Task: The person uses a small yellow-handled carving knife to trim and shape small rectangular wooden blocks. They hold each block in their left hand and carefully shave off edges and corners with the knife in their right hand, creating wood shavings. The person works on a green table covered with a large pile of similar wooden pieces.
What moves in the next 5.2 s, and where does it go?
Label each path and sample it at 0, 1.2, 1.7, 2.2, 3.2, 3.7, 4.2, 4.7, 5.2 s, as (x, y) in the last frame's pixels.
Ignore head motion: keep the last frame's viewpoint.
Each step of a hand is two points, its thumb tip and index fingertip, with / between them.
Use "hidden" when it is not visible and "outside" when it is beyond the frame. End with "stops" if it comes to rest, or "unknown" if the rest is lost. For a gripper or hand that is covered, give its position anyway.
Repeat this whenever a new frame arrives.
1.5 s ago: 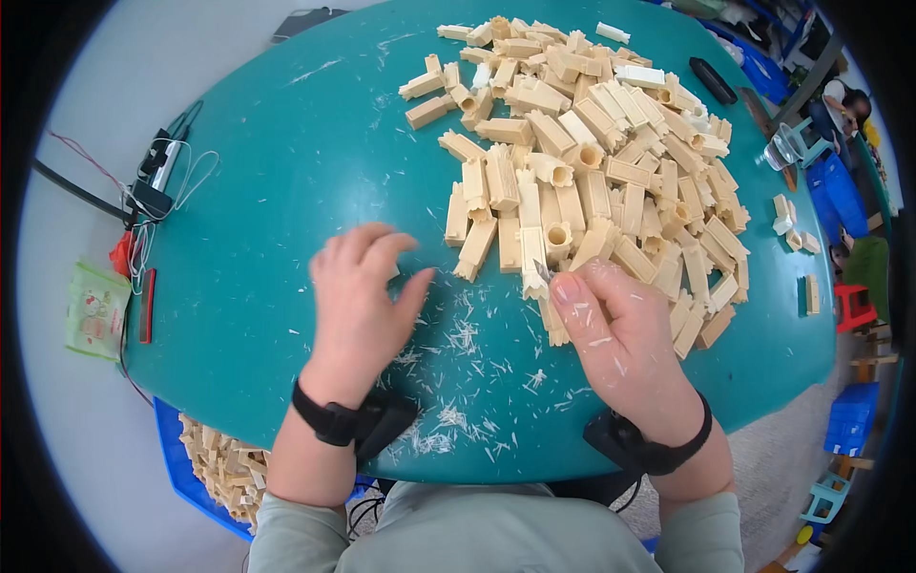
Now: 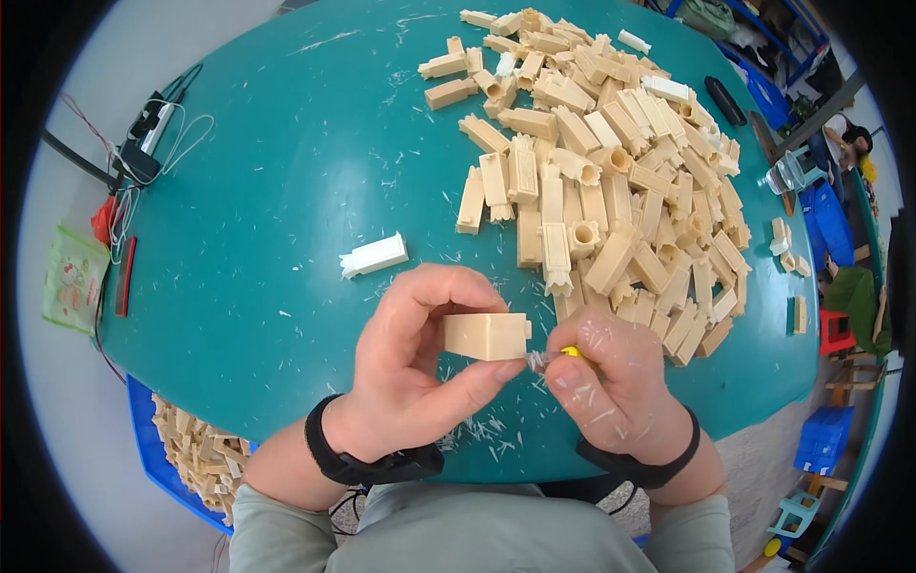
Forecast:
yellow-handled carving knife: (567, 355) (577, 338) (555, 317) (568, 350) (570, 353) (592, 340) (580, 354) (597, 315) (580, 354)
beige carved block: (484, 335) (491, 345) (472, 340) (475, 332) (483, 352) (494, 360) (488, 361) (511, 412) (492, 362)
left hand: (511, 372)/(489, 300) (524, 403)/(502, 338) (514, 360)/(507, 292) (499, 359)/(484, 293) (511, 371)/(483, 319) (517, 406)/(494, 338) (510, 397)/(496, 332) (520, 440)/(521, 389) (513, 395)/(504, 343)
right hand: (533, 380)/(553, 365) (543, 339)/(577, 332) (549, 331)/(570, 340) (529, 368)/(560, 357) (526, 371)/(564, 358) (557, 358)/(586, 355) (535, 375)/(579, 360) (554, 332)/(591, 327) (536, 375)/(582, 358)

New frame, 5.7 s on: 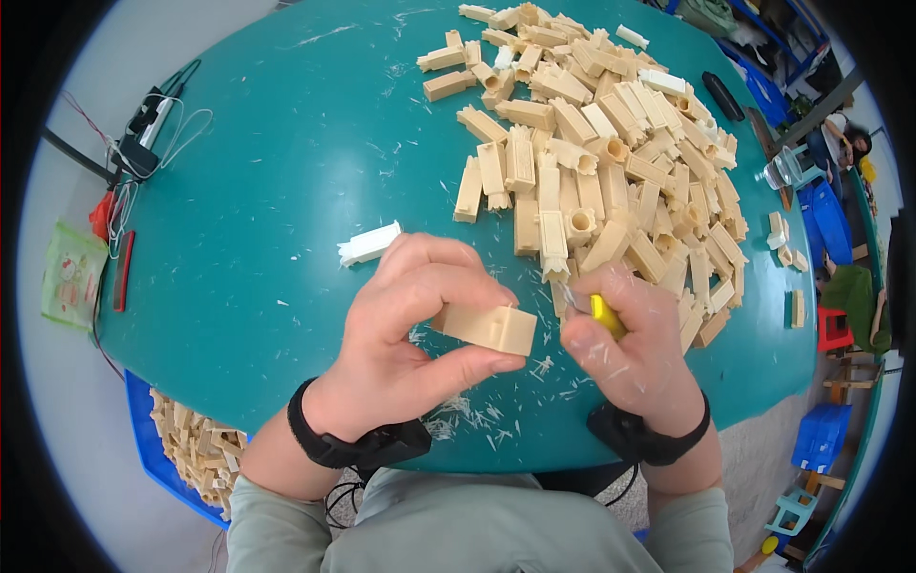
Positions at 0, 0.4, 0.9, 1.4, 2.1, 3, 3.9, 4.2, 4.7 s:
yellow-handled carving knife: (600, 309) (603, 345) (601, 360) (618, 326) (605, 336) (587, 348) (586, 322) (570, 338) (566, 347)
beige carved block: (485, 325) (505, 353) (506, 366) (484, 294) (520, 346) (525, 278) (519, 255) (542, 263) (538, 259)
left hand: (511, 366)/(496, 304) (523, 397)/(514, 337) (515, 415)/(519, 351) (494, 306)/(470, 244) (523, 381)/(508, 292) (487, 337)/(482, 314) (469, 270)/(480, 256) (488, 335)/(498, 307) (472, 340)/(497, 312)
right hand: (548, 335)/(583, 314) (560, 359)/(543, 305) (568, 361)/(544, 335) (560, 351)/(573, 322) (548, 354)/(558, 319) (528, 386)/(566, 344) (542, 336)/(568, 325) (517, 361)/(557, 339) (515, 375)/(556, 344)

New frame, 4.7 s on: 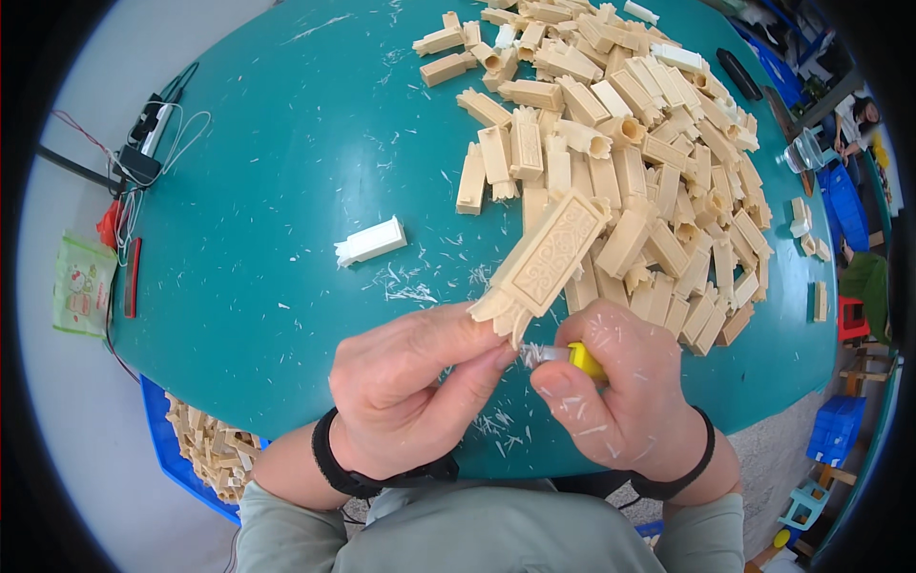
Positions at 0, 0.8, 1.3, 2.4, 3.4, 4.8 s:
yellow-handled carving knife: (577, 357) (590, 336) (606, 311) (606, 314) (617, 343) (579, 351)
beige carved block: (542, 262) (536, 267) (442, 242) (342, 257) stops
beige carved block: (471, 179) (471, 179) (471, 179) (514, 303) (511, 320) (536, 278)
left hand: (473, 349)/(499, 320) (499, 351)/(499, 329) (418, 225)/(414, 221) (501, 329)/(508, 241) (504, 336)/(497, 273) (505, 350)/(497, 342)
right hand: (520, 388)/(567, 352) (525, 358)/(584, 340) (557, 329)/(589, 322) (566, 328)/(585, 323) (550, 381)/(589, 340) (528, 368)/(574, 349)

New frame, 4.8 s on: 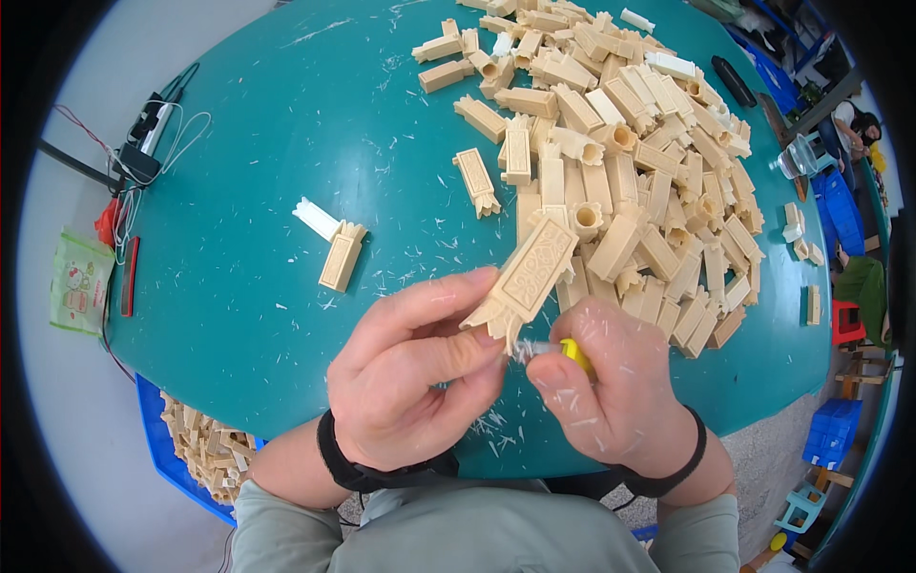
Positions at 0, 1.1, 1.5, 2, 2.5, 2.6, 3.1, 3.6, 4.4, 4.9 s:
yellow-handled carving knife: (570, 351) (582, 340) (567, 353) (568, 357) (591, 323) (586, 341) (574, 356) (580, 322) (575, 354) (581, 318)
beige carved block: (527, 278) (469, 315) (454, 337) (462, 348) (495, 374) (481, 364) (473, 363) (474, 333) (482, 352) (493, 354)
left hand: (497, 349)/(489, 340) (491, 351)/(492, 277) (498, 358)/(453, 297) (499, 370)/(461, 314) (519, 406)/(506, 351) (510, 398)/(496, 335) (507, 394)/(488, 334) (518, 378)/(507, 284) (501, 392)/(488, 318) (507, 397)/(513, 294)
right hand: (519, 367)/(565, 349) (534, 368)/(556, 321) (524, 373)/(555, 356) (521, 374)/(559, 362) (543, 344)/(580, 339) (541, 365)/(581, 354) (528, 380)/(576, 358) (551, 342)/(575, 334) (526, 385)/(577, 357) (569, 334)/(590, 336)

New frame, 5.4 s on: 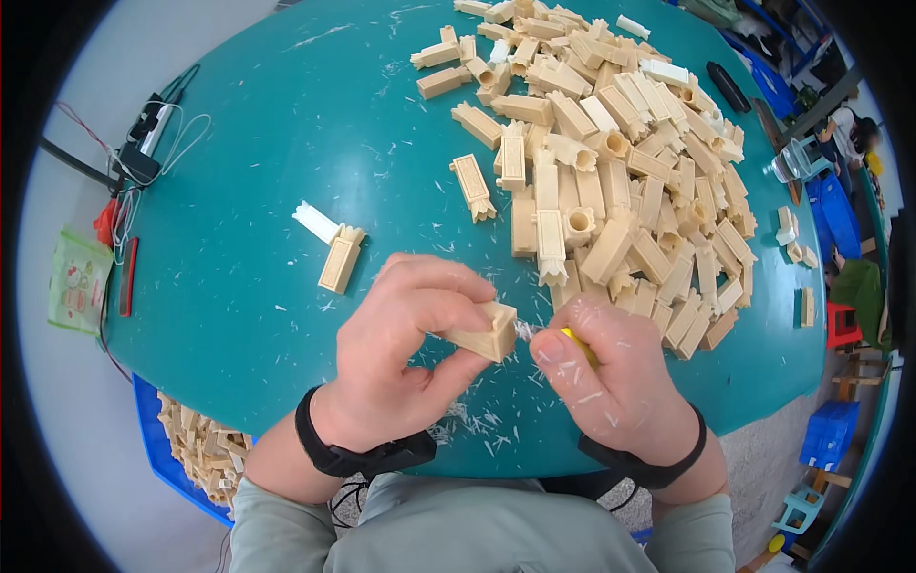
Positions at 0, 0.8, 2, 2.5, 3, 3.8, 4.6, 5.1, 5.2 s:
yellow-handled carving knife: (567, 335) (583, 334) (589, 347) (599, 325) (610, 321) (601, 341) (610, 344) (616, 359) (629, 352)
beige carved block: (482, 328) (472, 277) (509, 351) hidden hidden hidden (363, 277) stops
beige carved block: (472, 186) (472, 186) (472, 186) (472, 186) (425, 222) (487, 333) (520, 339) (521, 307) (518, 297)
left hand: (490, 343)/(480, 319) (458, 288)/(432, 230) (485, 326)/(492, 303) (413, 236)/(442, 193) (422, 266)/(447, 230) (479, 325)/(463, 268) (497, 354)/(495, 293) (482, 338)/(483, 293) (481, 335)/(482, 298)
right hand: (528, 349)/(560, 352) (532, 350)/(564, 331) (534, 372)/(556, 341) (540, 336)/(571, 319) (550, 326)/(577, 312) (529, 363)/(553, 321) (558, 365)/(537, 315) (539, 350)/(571, 295) (542, 368)/(593, 293)

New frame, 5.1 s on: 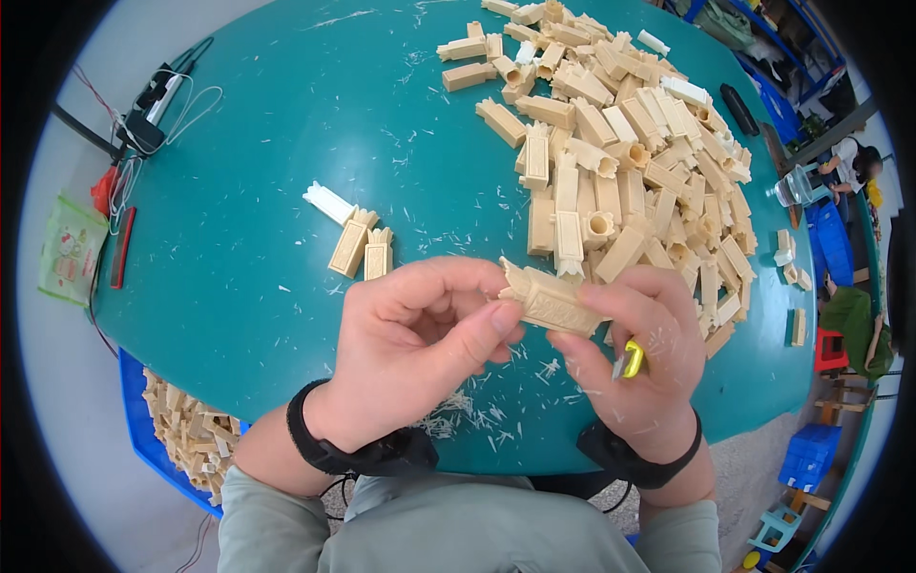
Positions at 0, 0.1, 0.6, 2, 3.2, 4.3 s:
yellow-handled carving knife: (631, 358) (647, 352) (599, 352) (585, 348) (646, 324) (603, 347)
beige carved block: (554, 301) (554, 290) (561, 290) (563, 283) (579, 310) (510, 311)
left hand: (505, 331)/(508, 286) (504, 328)/(507, 290) (504, 341)/(506, 311) (502, 348)/(503, 331) (516, 356)/(525, 323) (514, 349)/(529, 281)
right hand: (555, 347)/(594, 293) (561, 364)/(616, 293) (550, 380)/(579, 353) (536, 365)/(576, 349) (588, 322)/(599, 306) (553, 359)/(568, 312)

